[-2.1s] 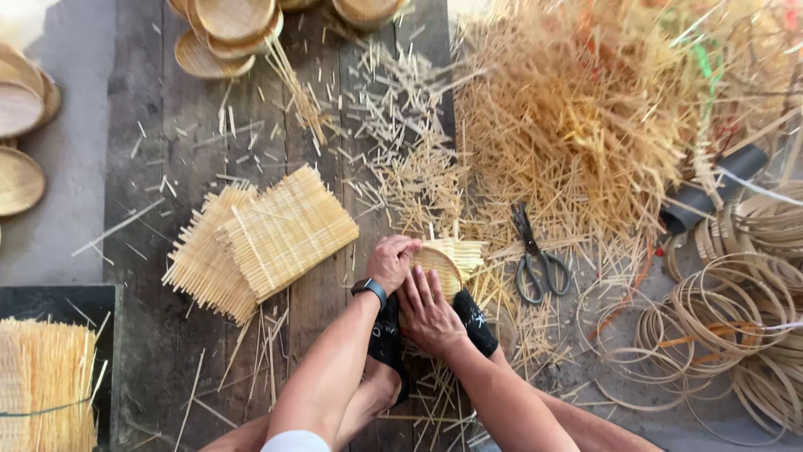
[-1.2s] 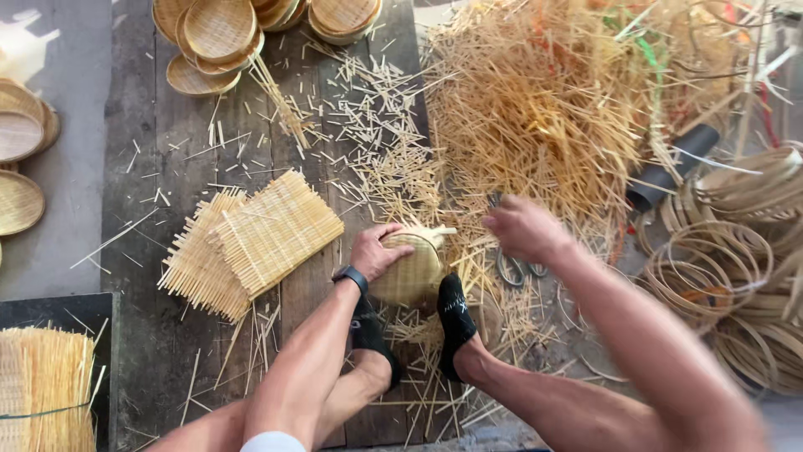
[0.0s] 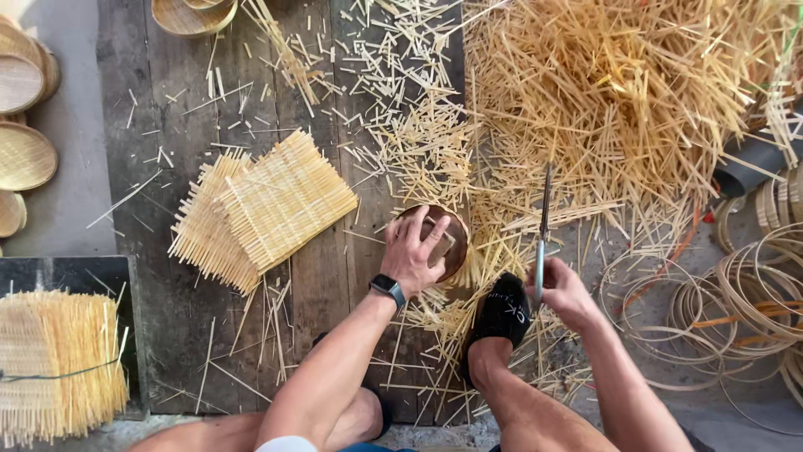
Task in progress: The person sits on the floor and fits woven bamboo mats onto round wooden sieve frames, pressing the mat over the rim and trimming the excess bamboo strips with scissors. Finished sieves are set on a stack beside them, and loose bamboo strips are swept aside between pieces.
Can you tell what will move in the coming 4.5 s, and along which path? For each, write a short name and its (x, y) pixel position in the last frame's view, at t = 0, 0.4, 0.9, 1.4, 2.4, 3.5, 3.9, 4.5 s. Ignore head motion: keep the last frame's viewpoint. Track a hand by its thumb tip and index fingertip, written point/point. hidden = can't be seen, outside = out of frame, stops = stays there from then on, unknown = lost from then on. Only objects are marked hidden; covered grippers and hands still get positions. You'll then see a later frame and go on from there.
large metal scissors: (542, 241) (483, 266) (502, 248) (510, 242) (493, 238) (503, 244) (498, 241) (499, 248)
woven bamboo sieve with hoop rim: (467, 249) (467, 256) (452, 279) (444, 288) (406, 236) (401, 225) (410, 221) (437, 253)
left hand: (441, 262)/(449, 220) (442, 261)/(428, 214) (447, 272)/(451, 225) (433, 279)/(453, 235) (453, 279)/(436, 225) (435, 279)/(432, 225) (421, 283)/(444, 237) (449, 278)/(421, 223)
right hand: (529, 284)/(535, 271) (471, 286)/(487, 298) (518, 258)/(538, 251) (527, 251)/(541, 248) (513, 255)/(533, 237) stops

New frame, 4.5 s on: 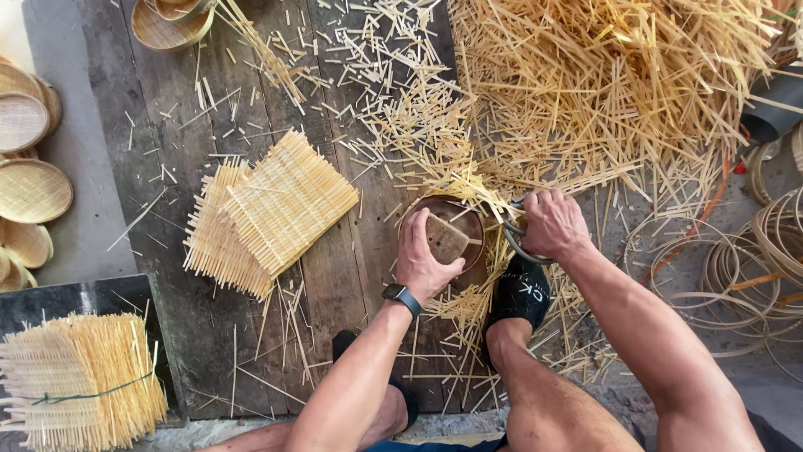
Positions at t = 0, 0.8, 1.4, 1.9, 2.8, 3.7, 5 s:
large metal scissors: (509, 222) (499, 213) (546, 179) (557, 190) stops
round wooden mold with block handle: (444, 235) (445, 237) (445, 242) (452, 246) (447, 230) (469, 233) (441, 227)
left hand: (460, 259)/(424, 206) (458, 270)/(435, 205) (422, 208)/(410, 204) (441, 207)/(434, 202) (424, 254)/(430, 246) (425, 210)/(428, 208) (352, 221)/(315, 182)
right hand: (529, 225)/(540, 202) (517, 230)/(538, 201) (543, 216)/(568, 189) (487, 225)/(485, 224) (479, 251)/(475, 253) (483, 236)/(476, 228) (472, 231)/(465, 221)

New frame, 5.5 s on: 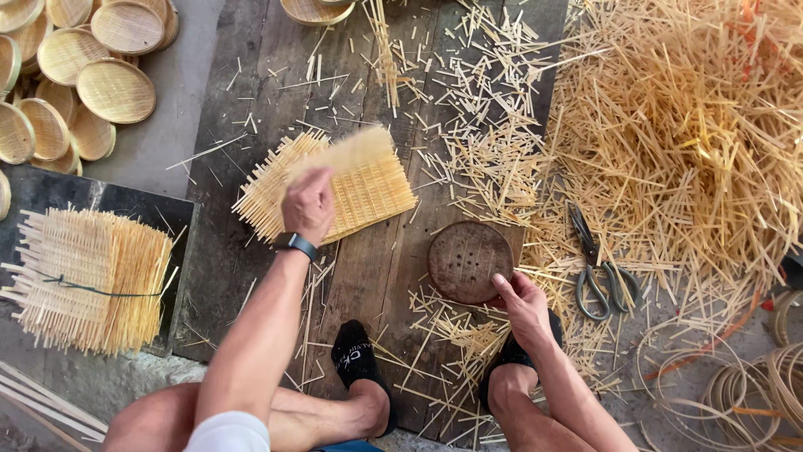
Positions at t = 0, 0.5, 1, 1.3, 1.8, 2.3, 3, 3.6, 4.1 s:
rectangular woven bamboo mat: (343, 158) (473, 267) (472, 270) (471, 269) (457, 269) (438, 270) (473, 281) stops
thin bamboo hoop: hidden hidden hidden hidden hidden hidden (598, 274) (529, 430) (494, 258)
left hand: (330, 181)/(330, 158) (460, 309)/(456, 271) (428, 257)/(422, 248) (458, 300)/(436, 296) (441, 312)/(442, 311) (427, 313)/(432, 311) (569, 313)/(585, 304) (468, 242)/(473, 323) (393, 209)/(437, 215)
right hand: (500, 278)/(496, 272) (509, 278)/(514, 270) (513, 282)/(517, 274) (509, 283)/(516, 276) (500, 283)/(507, 277) (533, 293)/(547, 287) (581, 358)/(608, 343) (503, 350)/(495, 332) (604, 235)/(569, 230)

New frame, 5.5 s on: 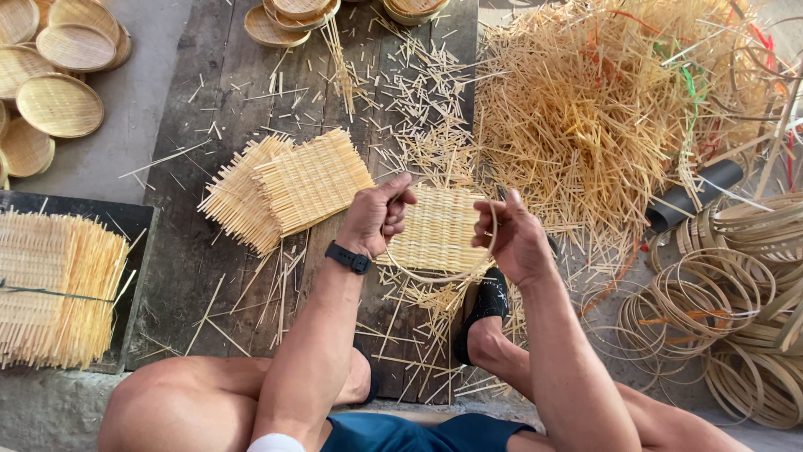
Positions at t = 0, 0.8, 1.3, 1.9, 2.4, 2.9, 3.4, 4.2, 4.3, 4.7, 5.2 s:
rectangular woven bamboo mat: (437, 230) (437, 230) (437, 230) (437, 230) (437, 219) (443, 215) (447, 215) (439, 231) (441, 231) (442, 218) (434, 231)
thin bamboo hoop: (438, 232) (432, 234) (424, 237) (428, 244) (431, 241) (437, 244) (438, 242) (432, 249) (433, 250) (437, 248) (428, 258)
left hand: (402, 178)/(405, 200) (396, 222)/(393, 220) (391, 229)/(387, 224) (393, 235)/(388, 232) (421, 209)/(423, 204) (429, 211)/(433, 208) (434, 207)/(434, 205) (430, 208)/(430, 209) (430, 206)/(430, 208) (430, 210)/(431, 213) (427, 215)/(426, 219)
right hand: (512, 195)/(485, 216) (467, 229)/(471, 226) (461, 232)/(465, 230) (463, 239)/(467, 236) (422, 284)/(430, 221) (412, 289)/(417, 234) (414, 291)/(417, 249) (431, 279)/(428, 282) (427, 293)/(426, 316) (407, 290)/(410, 243) (435, 215)/(436, 230)

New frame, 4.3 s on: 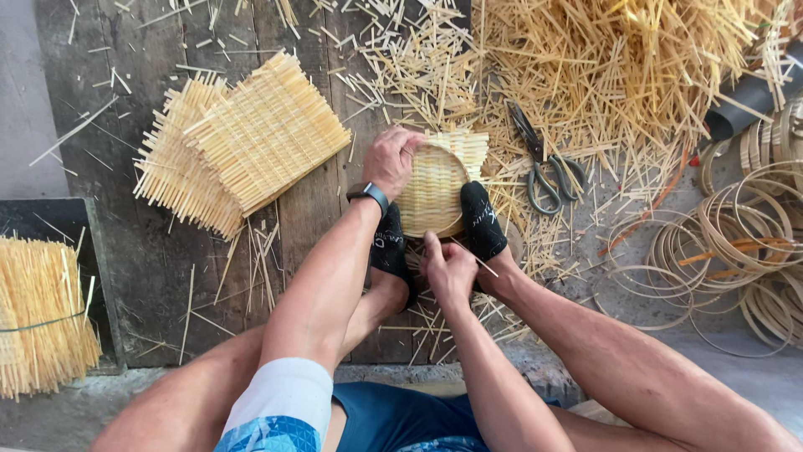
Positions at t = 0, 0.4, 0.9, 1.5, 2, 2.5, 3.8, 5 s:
large metal scissors: (545, 162) (545, 162) (545, 162) (545, 162) (528, 159) (534, 218) (529, 189) (501, 184)
round wooden mold with block handle: hidden hidden hidden (427, 152) (417, 188) (427, 182) (454, 196) (443, 192)
rectangular woven bamboo mat: (433, 186) (438, 182) (425, 199) (447, 153) (450, 171) (465, 173) (457, 194) (446, 190)
thin bamboo hoop: (429, 190) (433, 189) (424, 200) (434, 160) hidden hidden hidden hidden
left hand: (419, 136)/(420, 136) (420, 141)/(422, 143) (417, 146)/(417, 149) (433, 179)/(429, 167) (453, 214)/(412, 157) (455, 207)/(429, 154) (465, 226)/(467, 177) (456, 222)/(422, 161)
right hand: (427, 241)/(429, 262) (403, 243)/(399, 189) (427, 144)/(431, 160) (609, 170)/(627, 186) (534, 193)/(552, 170) (519, 253)/(521, 243) (535, 208)/(561, 191) (520, 194)/(534, 185)

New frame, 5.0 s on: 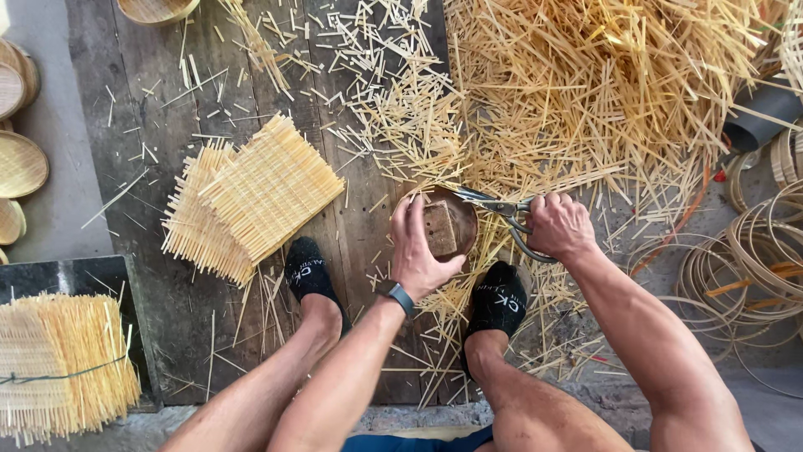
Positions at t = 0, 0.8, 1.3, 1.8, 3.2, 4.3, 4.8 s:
large metal scissors: (508, 211) (501, 211) (506, 214) (502, 213) (529, 190) (557, 205) (557, 205)
round wooden mold with block handle: (439, 227) (441, 230) (438, 234) (428, 226) (433, 232) (418, 259) (426, 242)
rectangular woven bamboo mat: (439, 227) (441, 230) (438, 234) (428, 226) (433, 232) (418, 259) (425, 245)
thin bamboo hoop: hidden hidden hidden hidden (433, 232) (419, 257) (425, 245)
left hand: (456, 257)/(415, 199) (448, 254)/(427, 202) (426, 261)/(446, 213) (449, 255)/(408, 198) (442, 245)/(413, 196) (385, 236)/(377, 228) (389, 231)/(388, 221)
right hand: (528, 221)/(544, 209) (517, 225)/(538, 206) (519, 224)/(543, 211) (518, 222)/(541, 208) (534, 216)/(564, 208) (461, 259)/(464, 257) (465, 244)/(461, 246)

